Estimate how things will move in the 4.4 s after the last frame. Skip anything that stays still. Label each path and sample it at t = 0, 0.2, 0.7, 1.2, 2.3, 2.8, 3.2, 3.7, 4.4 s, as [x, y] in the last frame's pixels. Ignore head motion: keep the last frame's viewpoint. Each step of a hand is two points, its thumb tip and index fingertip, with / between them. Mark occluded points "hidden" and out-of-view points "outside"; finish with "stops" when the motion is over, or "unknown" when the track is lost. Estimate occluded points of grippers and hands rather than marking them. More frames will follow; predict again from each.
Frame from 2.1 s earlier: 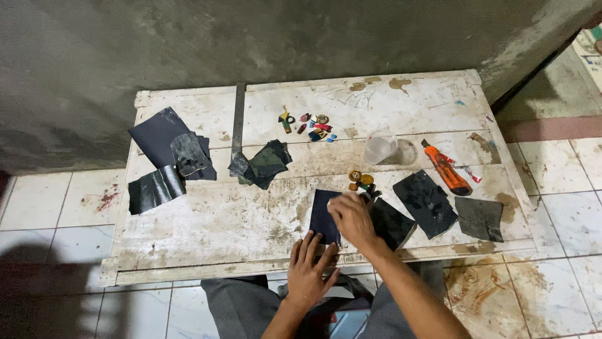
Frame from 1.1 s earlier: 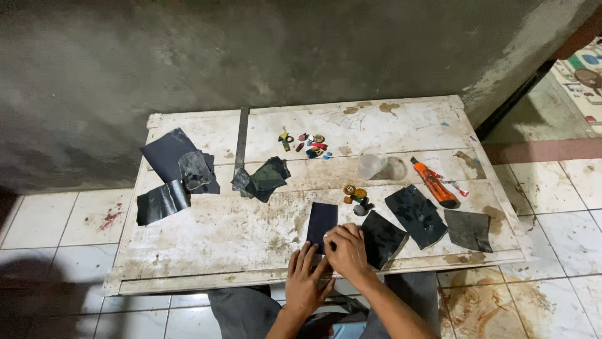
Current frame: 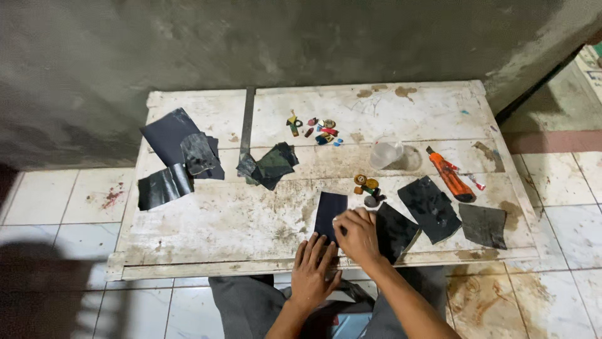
small white and blue disc: [335, 220] [336, 227] [335, 220] [330, 196] [331, 226] [336, 234] stops
right hand: [335, 222]/[336, 227] [336, 231]/[336, 233] [338, 224]/[337, 224] [332, 199]/[333, 203] [333, 230]/[333, 231] [338, 239]/[339, 238] [338, 238]/[339, 238] stops

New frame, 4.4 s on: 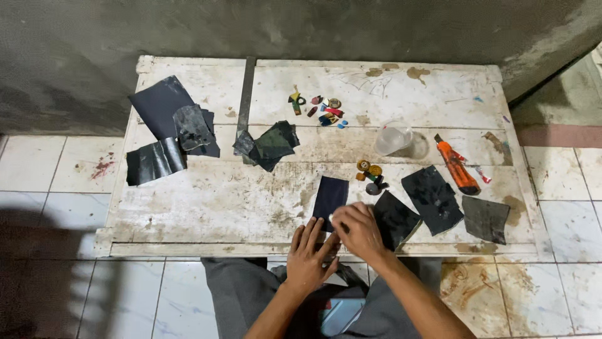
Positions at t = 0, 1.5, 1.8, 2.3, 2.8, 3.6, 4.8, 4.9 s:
small white and blue disc: [332, 218] [337, 209] [337, 200] [334, 216] [337, 223] [341, 200] [335, 186] [330, 190]
right hand: [333, 221]/[335, 225] [338, 213]/[340, 215] [340, 204]/[341, 206] [335, 220]/[338, 221] [338, 228]/[340, 230] [343, 205]/[344, 205] [337, 189]/[339, 192] [331, 194]/[333, 198]

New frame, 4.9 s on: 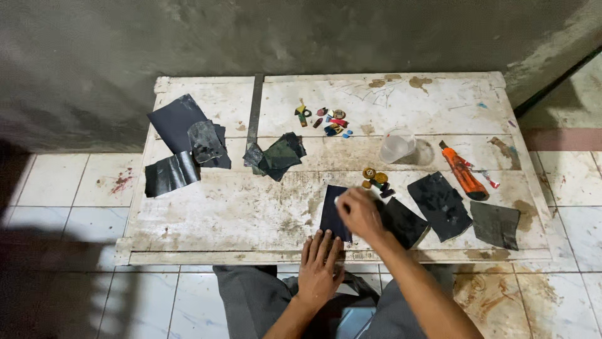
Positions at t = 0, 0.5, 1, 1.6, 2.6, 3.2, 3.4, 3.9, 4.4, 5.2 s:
small white and blue disc: [337, 200] [330, 197] [328, 199] [330, 196] [326, 202] [342, 196] [336, 208] [339, 211] [344, 213] hidden
right hand: [338, 203]/[339, 207] [330, 200]/[334, 204] [329, 200]/[333, 205] [329, 198]/[335, 202] [329, 206]/[330, 208] [342, 202]/[343, 205] [337, 212]/[339, 215] [341, 217]/[342, 218] [344, 216]/[347, 219] [340, 235]/[340, 234]

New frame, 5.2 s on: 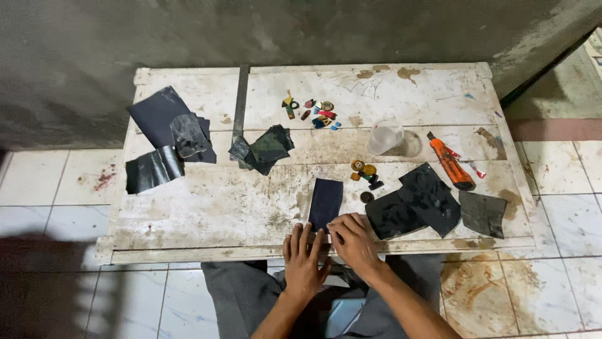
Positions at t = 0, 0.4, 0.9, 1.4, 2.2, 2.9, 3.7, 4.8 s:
navy rectangular sandpaper strip: [325, 205] [327, 204] [324, 206] [325, 207] [326, 209] [327, 212] [206, 169] [222, 196]
small white and blue disc: hidden hidden [347, 230] [339, 223] [363, 168] stops
left hand: [330, 257]/[322, 230] [329, 257]/[322, 230] [327, 259]/[321, 231] [328, 261]/[321, 232] [333, 259]/[322, 234] [321, 196]/[322, 187] [188, 162]/[186, 162] [230, 201]/[219, 183]
right hand: [328, 228]/[329, 227] [323, 226]/[324, 223] [350, 232]/[341, 225] [346, 226]/[346, 221] [376, 198]/[375, 189] stops

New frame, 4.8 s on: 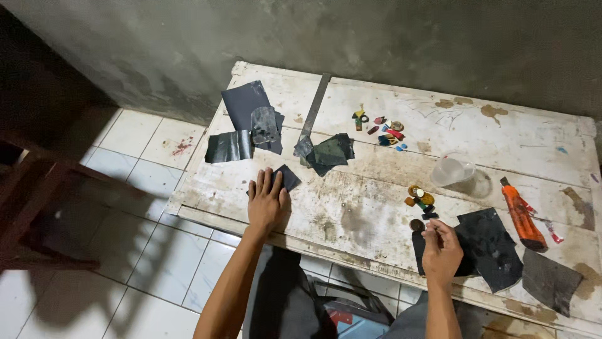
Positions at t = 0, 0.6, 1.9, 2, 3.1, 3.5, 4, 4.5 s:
black sandpaper square with green back: [428, 253] [428, 253] [257, 196] [241, 198] [359, 226] [357, 225] [360, 224] [369, 211]
left hand: [284, 191]/[279, 172] [292, 207]/[292, 199] [230, 216]/[222, 214] [214, 219]/[206, 218] [370, 261]/[365, 221] [370, 256]/[366, 225] [366, 251]/[367, 228] [337, 203]/[343, 193]
right hand: [430, 228]/[432, 221] [421, 211]/[416, 201] [343, 226]/[354, 198] [343, 236]/[351, 207] [340, 300]/[342, 303] [347, 300]/[351, 302] [367, 293]/[364, 288] [359, 289]/[359, 288]

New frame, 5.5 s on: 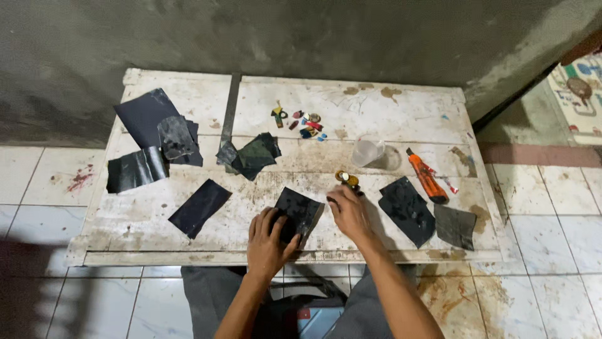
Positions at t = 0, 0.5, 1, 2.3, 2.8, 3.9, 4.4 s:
dark brown round disc: [331, 199] [321, 225] [335, 215] [306, 205] [303, 207] hidden hidden
left hand: [298, 234]/[286, 219] [297, 235]/[289, 220] [302, 240]/[290, 220] [304, 247]/[298, 228] [313, 264]/[308, 233] [302, 260]/[311, 235] [306, 264]/[311, 235]
right hand: [330, 202]/[327, 196] [323, 218]/[321, 204] [344, 215]/[333, 203] [305, 208]/[303, 206] [300, 214]/[301, 209] [300, 223]/[298, 218] [302, 232]/[303, 227]

